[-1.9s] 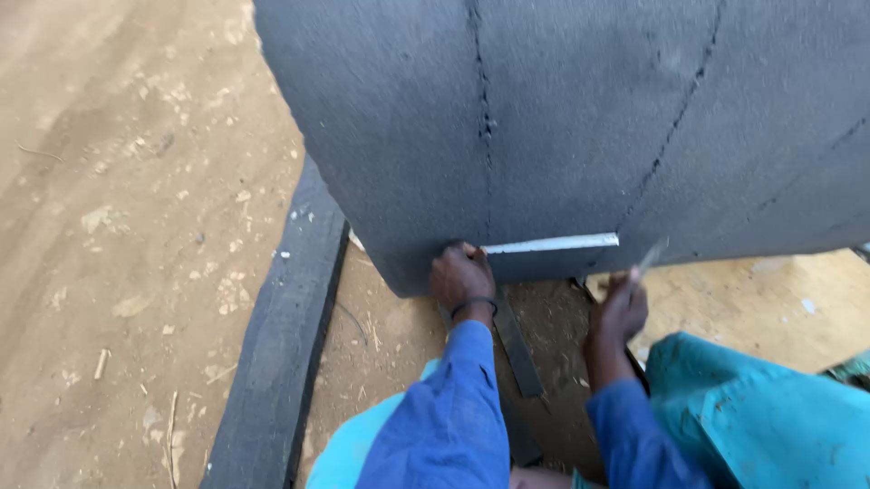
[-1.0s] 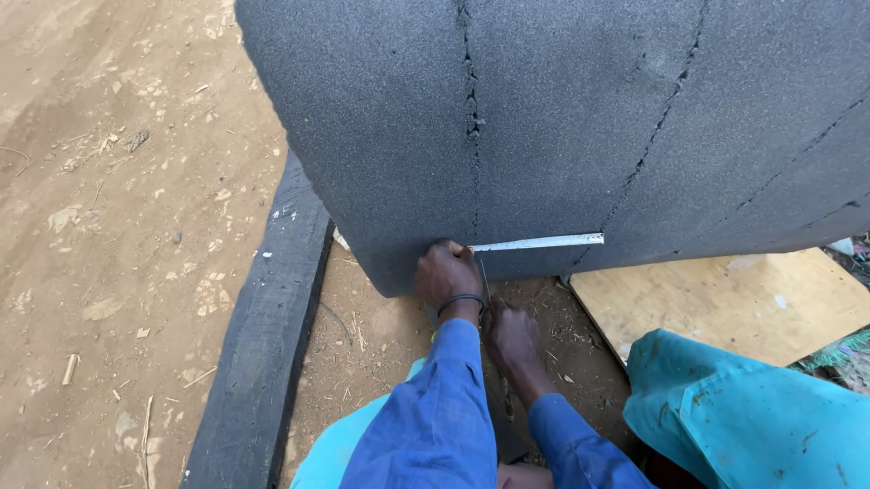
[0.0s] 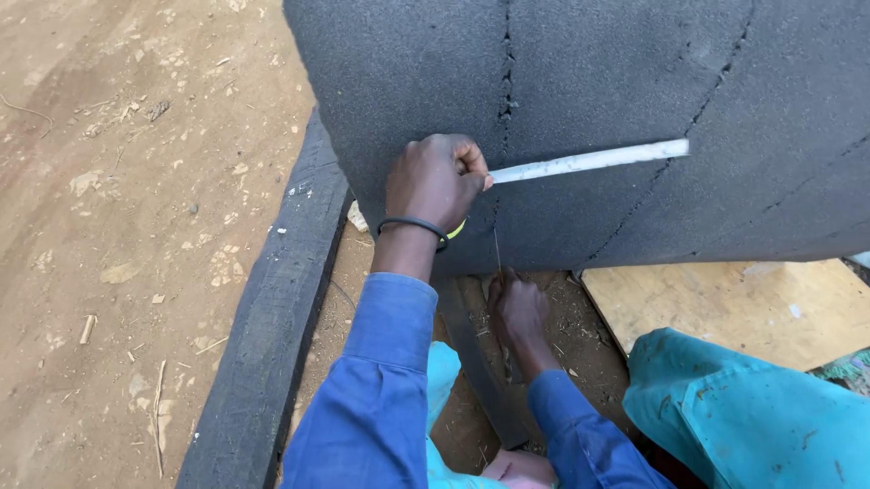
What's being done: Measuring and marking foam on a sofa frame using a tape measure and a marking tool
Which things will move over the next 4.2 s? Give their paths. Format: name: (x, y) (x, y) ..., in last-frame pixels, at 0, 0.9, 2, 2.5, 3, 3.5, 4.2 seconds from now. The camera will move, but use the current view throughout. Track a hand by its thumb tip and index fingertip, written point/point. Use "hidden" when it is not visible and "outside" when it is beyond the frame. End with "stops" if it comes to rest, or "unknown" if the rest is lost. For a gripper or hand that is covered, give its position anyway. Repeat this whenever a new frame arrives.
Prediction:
yellow tape measure: (557, 166) (543, 153) (551, 150) (567, 99) (562, 92) (560, 89) (568, 127)
thin metal hacksaw blade: (502, 288) (503, 298) (503, 303) (508, 218) (503, 229) (499, 259) (559, 328)
left hand: (477, 180)/(485, 186) (467, 168)/(473, 170) (474, 166)/(482, 170) (470, 136)/(476, 136) (469, 130)/(474, 136) (467, 127)/(471, 133) (475, 161)/(478, 164)
right hand: (495, 285)/(499, 275) (497, 299)/(502, 304) (493, 306)/(499, 310) (503, 214)/(496, 212) (499, 225)/(495, 227) (492, 254)/(492, 253) (561, 306)/(548, 327)

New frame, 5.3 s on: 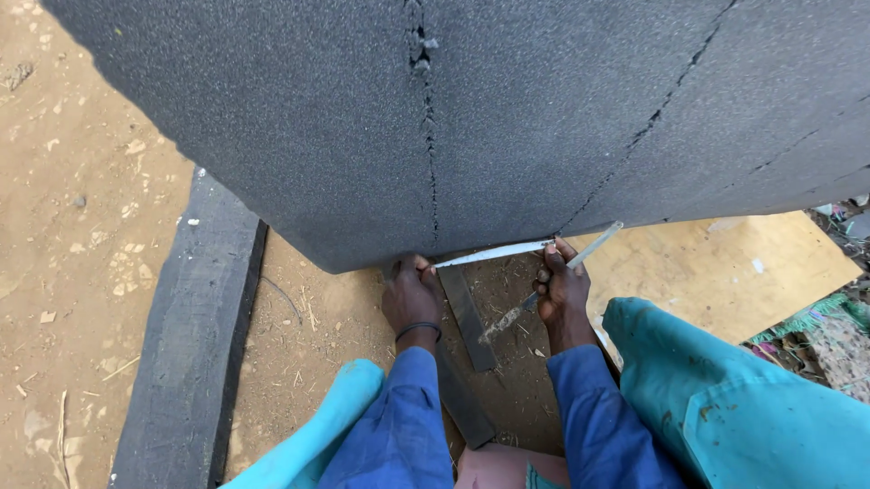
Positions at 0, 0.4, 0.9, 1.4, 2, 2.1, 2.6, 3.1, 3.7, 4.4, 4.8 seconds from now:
yellow tape measure: (483, 255) (481, 247) (483, 246) (485, 247) (482, 248) (483, 248) (500, 243) (503, 226) (502, 217) (493, 217) (494, 216)
thin metal hacksaw blade: (551, 283) (556, 278) (554, 285) (474, 307) (460, 304) (460, 304) (455, 334) (465, 315) (458, 294) (449, 304) (455, 301)
left hand: (429, 269)/(426, 271) (430, 260)/(427, 262) (429, 257)/(427, 257) (429, 257)/(426, 256) (429, 257)/(427, 258) (428, 258)/(426, 258) (448, 254)/(451, 254) (436, 225)/(440, 227) (438, 214)/(444, 220) (431, 207)/(431, 219) (431, 211)/(436, 218)
right hand: (550, 246)/(553, 241) (553, 239)/(561, 240) (567, 242)/(568, 250) (474, 304)/(467, 313) (456, 283)/(447, 302) (457, 282)/(446, 301) (451, 286)/(443, 293) (458, 293)/(455, 306) (448, 291)/(458, 273) (443, 288)/(447, 276) (445, 303)/(455, 306)

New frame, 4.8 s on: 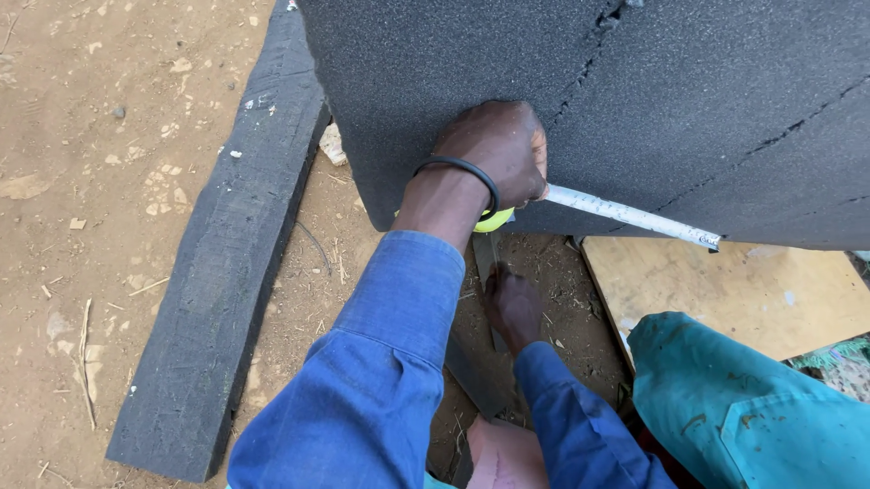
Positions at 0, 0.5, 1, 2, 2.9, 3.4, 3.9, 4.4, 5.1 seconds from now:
yellow tape measure: (598, 205) (514, 269) (522, 247) (525, 241) (525, 239) (526, 238) (525, 242) (530, 240) (534, 242)
thin metal hacksaw blade: (493, 283) (560, 340) (559, 311) (581, 288) (525, 301) (497, 276) stops
left hand: (528, 188)/(535, 196) (472, 260)/(464, 267) (468, 253)/(472, 254) (476, 247)/(475, 243) stops
right hand: (484, 282)/(491, 287) (560, 300)/(551, 302) (597, 254)/(584, 265) (589, 243)/(596, 244) (522, 292)/(527, 312) (474, 270)/(481, 262) (480, 269)/(476, 269) (484, 265)/(477, 265) (486, 265)/(477, 267)

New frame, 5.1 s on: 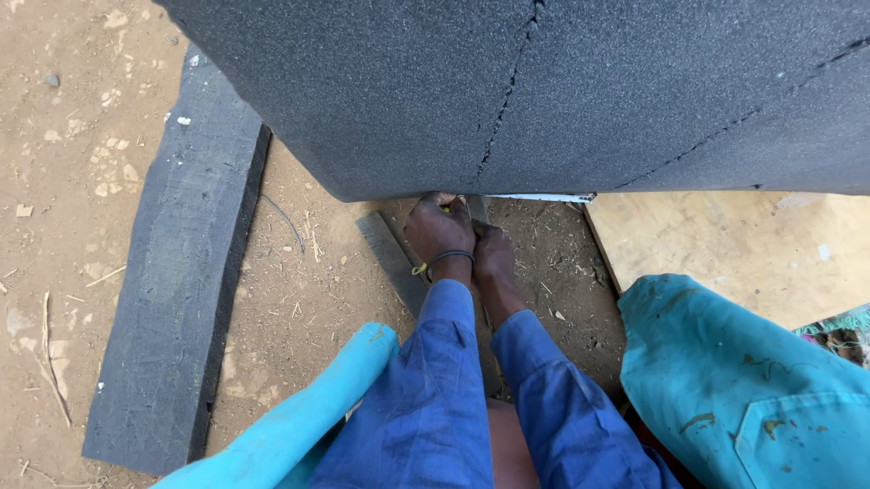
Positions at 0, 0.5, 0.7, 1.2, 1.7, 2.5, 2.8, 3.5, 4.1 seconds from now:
yellow tape measure: (527, 197) (527, 196) (525, 197) (526, 195) (517, 197) (551, 176) (556, 133) (565, 129) (578, 133)
thin metal hacksaw blade: (480, 238) (478, 238) (477, 238) (475, 236) (475, 235) (470, 236) (469, 234) (489, 253) (474, 279)
left hand: (455, 203)/(451, 198) (453, 203)/(449, 198) (453, 203)/(448, 200) (453, 202)/(449, 198) (394, 351)/(388, 348) (465, 150)/(472, 155) (453, 131)/(464, 131) (457, 132)/(466, 137) (459, 129)/(477, 140)
right hand: (473, 227)/(465, 230) (479, 226)/(466, 229) (479, 228)/(466, 230) (479, 224)/(468, 229) (472, 229)/(467, 226) (472, 232)/(468, 232) (467, 238)/(465, 236) (486, 255)/(480, 248) (474, 234)/(465, 229)

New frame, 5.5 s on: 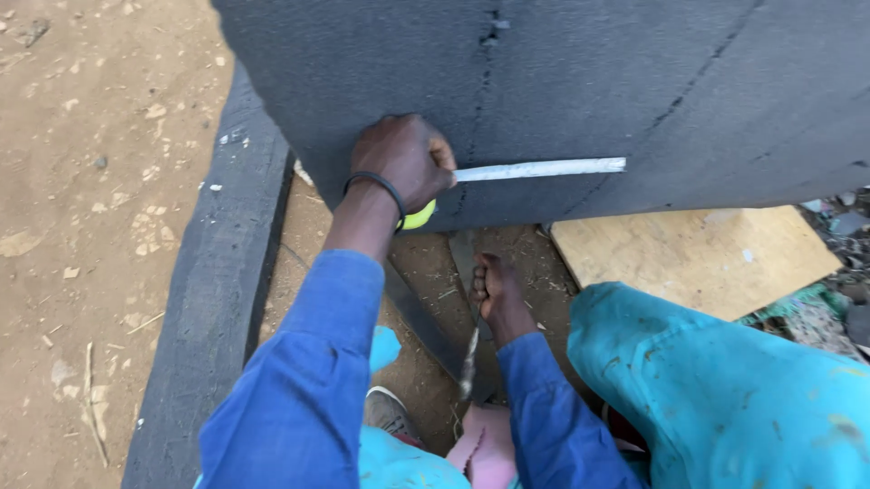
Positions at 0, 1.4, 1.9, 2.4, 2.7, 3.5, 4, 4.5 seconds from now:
yellow tape measure: (517, 171) (487, 232) (487, 231) (516, 230) (575, 141) outside outside outside
thin metal hacksaw blade: (478, 306) (546, 262) (547, 262) (582, 275) (741, 217) outside (544, 167) outside
left hand: (448, 176)/(453, 180) (436, 235)/(437, 233) (393, 374)/(389, 376) (453, 242)/(465, 243) (465, 161)/(471, 164) (377, 28)/(382, 15) (414, 39)/(419, 31) (454, 47)/(464, 45)
right hand: (481, 257)/(473, 258) (545, 227)/(553, 224) (548, 229)/(554, 225) (591, 232)/(602, 223) outside/(723, 121) outside (545, 184)/(552, 168) outside

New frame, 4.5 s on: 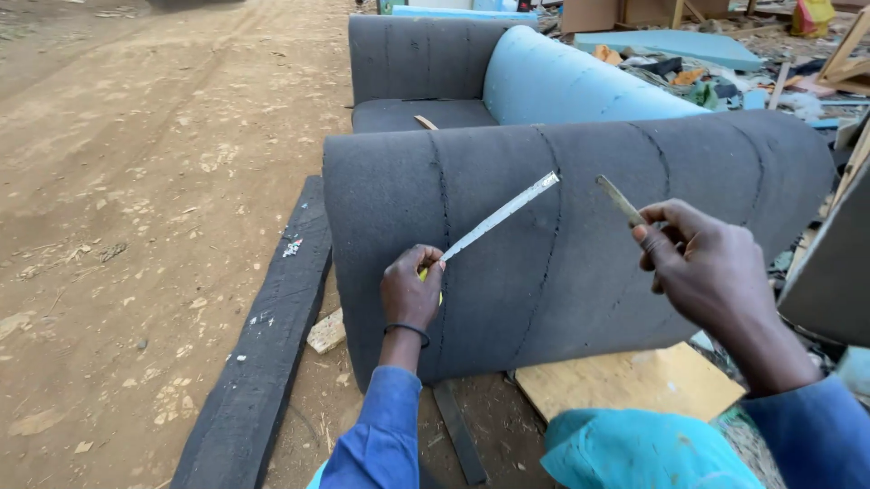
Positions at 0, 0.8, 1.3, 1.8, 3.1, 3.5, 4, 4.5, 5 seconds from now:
yellow tape measure: (487, 224) (499, 234) (387, 132) (455, 105) (456, 112) (455, 107) (458, 108) (457, 125) (458, 117)
thin metal hacksaw blade: (639, 220) (605, 187) (569, 150) (547, 128) (557, 129) (562, 137) (565, 136) (561, 130) (561, 138)
left hand: (438, 263)/(443, 262) (439, 271)/(443, 270) (401, 105)/(384, 106) (421, 122)/(418, 121) (419, 131)/(415, 128) (419, 127)/(416, 123) (421, 125)/(419, 121) (420, 134)/(421, 129) (421, 123)/(421, 121)
right hand: (643, 233)/(636, 227) (604, 196)/(604, 185) (536, 117)/(547, 124) (548, 129)/(556, 139) (545, 126)/(552, 134) (547, 130)/(555, 139) (548, 130)/(556, 140) (546, 127)/(554, 134) (549, 132)/(556, 143)

